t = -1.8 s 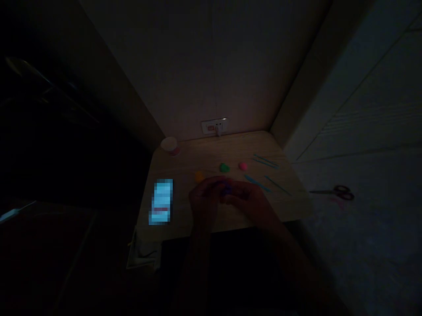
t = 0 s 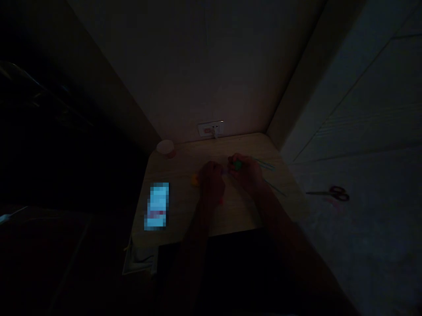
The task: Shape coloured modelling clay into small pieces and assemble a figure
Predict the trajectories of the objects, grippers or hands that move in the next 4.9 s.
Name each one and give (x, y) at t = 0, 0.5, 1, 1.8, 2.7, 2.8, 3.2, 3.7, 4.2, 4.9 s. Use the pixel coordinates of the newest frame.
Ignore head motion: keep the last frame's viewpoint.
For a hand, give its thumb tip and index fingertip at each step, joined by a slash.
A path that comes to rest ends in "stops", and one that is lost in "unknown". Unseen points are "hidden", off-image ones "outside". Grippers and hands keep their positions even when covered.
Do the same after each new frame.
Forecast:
green clay piece: (237, 164) (244, 165) (237, 180) hidden (229, 195) (231, 195) (237, 188) (228, 195) (208, 198) (224, 193)
left hand: (217, 175)/(225, 171) (226, 174)/(228, 167) (239, 185)/(236, 170) (191, 187)/(203, 211) (226, 193)/(227, 187) (224, 195)/(228, 189) (223, 201)/(229, 190) (231, 201)/(229, 181) (211, 190)/(212, 189) (224, 195)/(233, 190)
right hand: (236, 151)/(235, 160) (246, 144)/(241, 162) (240, 163)/(232, 146) (251, 173)/(222, 166) (223, 206)/(216, 185) (225, 205)/(218, 188) (227, 192)/(225, 192) (235, 188)/(222, 196) (229, 201)/(228, 181) (254, 179)/(249, 191)

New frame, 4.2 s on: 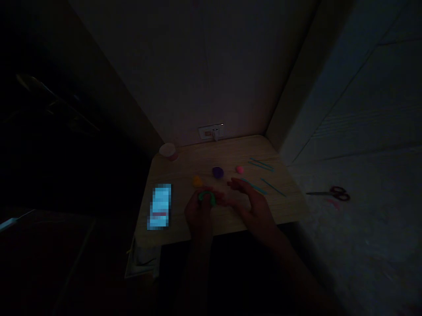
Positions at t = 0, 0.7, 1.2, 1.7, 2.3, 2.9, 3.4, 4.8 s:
green clay piece: (208, 198) (223, 193) (234, 189) (230, 199) (225, 201) stops
left hand: (211, 191)/(212, 189) (223, 195)/(232, 190) (227, 200)/(222, 186) (232, 204)/(233, 189) (231, 197)/(231, 201) (225, 195)/(221, 188) (224, 200)/(220, 182) (224, 201)/(225, 191)
right hand: (227, 201)/(227, 182) (252, 179)/(247, 191) (243, 173)/(232, 193) (255, 174)/(217, 191) (223, 209)/(214, 194) (223, 204)/(216, 191) (224, 204)/(213, 190) (222, 206)/(215, 193)

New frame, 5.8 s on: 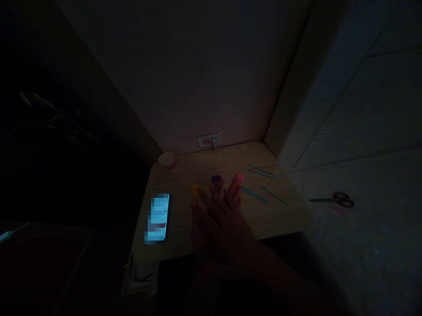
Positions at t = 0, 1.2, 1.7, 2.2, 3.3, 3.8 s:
green clay piece: hidden hidden (230, 234) hidden (227, 219) (234, 225)
left hand: (219, 251)/(213, 196) (219, 201)/(214, 184) (198, 204)/(219, 183) (225, 212)/(230, 191) (220, 208)/(222, 205) (236, 223)/(232, 204)
right hand: (190, 267)/(187, 209) (182, 259)/(167, 227) (212, 259)/(204, 194) (184, 259)/(182, 198) (224, 237)/(217, 210) (230, 234)/(221, 216)

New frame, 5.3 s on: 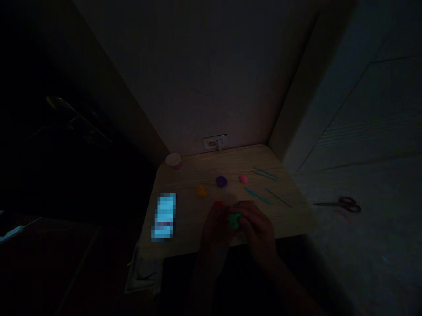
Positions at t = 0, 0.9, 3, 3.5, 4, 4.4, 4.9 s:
green clay piece: (234, 220) (248, 204) hidden (229, 192) stops
yellow-orange clay piece: (201, 190) (201, 190) hidden hidden (230, 176) (242, 180) (231, 180)
left hand: (232, 223)/(227, 210) (216, 218)/(213, 214) (204, 195)/(203, 185) unknown
right hand: (240, 218)/(228, 212) (249, 196)/(245, 203) (217, 186)/(205, 180) (240, 156)/(241, 178) (232, 169)/(229, 170) (243, 165)/(244, 180) (228, 168)/(229, 175)

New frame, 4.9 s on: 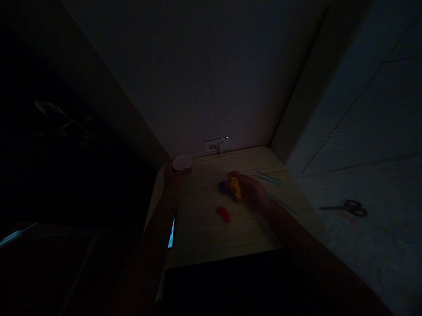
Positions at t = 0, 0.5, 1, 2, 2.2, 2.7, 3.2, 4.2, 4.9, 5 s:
yellow-orange clay piece: (235, 187) (216, 172) (212, 172) (204, 170) (208, 162) (214, 174) (219, 203) hidden (228, 225) (225, 226)
small paper cup: (182, 164) (206, 189) (205, 196) (200, 181) (191, 173) (177, 170) stops
left hand: (193, 169)/(182, 159) (215, 195)/(203, 179) (218, 199)/(206, 183) (208, 185)/(197, 173) (199, 177)/(189, 167) (186, 171)/(175, 165) (219, 202)/(220, 192) (237, 238)/(237, 206) (228, 227)/(233, 210) (224, 229)/(230, 212)
right hand: (233, 175)/(234, 182) (214, 179)/(214, 172) (213, 192)/(210, 198) (205, 175)/(202, 170) (209, 163)/(210, 158) (216, 170)/(211, 168) (219, 203)/(214, 212) (232, 212)/(232, 227) (227, 220)/(224, 232) (233, 220)/(223, 229)

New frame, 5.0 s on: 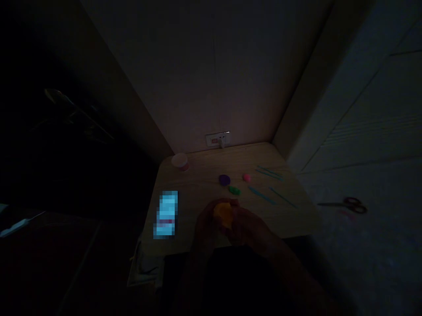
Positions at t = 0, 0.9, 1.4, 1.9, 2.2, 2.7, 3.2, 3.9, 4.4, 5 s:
yellow-orange clay piece: (224, 214) (227, 213) (230, 212) (232, 211) (229, 215) (228, 223) (227, 213) (230, 209) stops
left hand: (222, 216)/(229, 202) (226, 212)/(225, 207) (229, 215)/(229, 195) (223, 220)/(222, 195) (227, 220)/(230, 201) (235, 225)/(239, 207) (226, 220)/(230, 198) (234, 210)/(238, 196) (230, 213)/(231, 200) (232, 208)/(239, 204)
right hand: (231, 207)/(221, 217) (226, 208)/(226, 217) (231, 205)/(222, 217) (229, 207)/(225, 218) (230, 213)/(223, 215) (226, 217)/(226, 229) (227, 207)/(230, 230) (223, 203)/(228, 216) (222, 206)/(225, 216) (225, 203)/(224, 207)

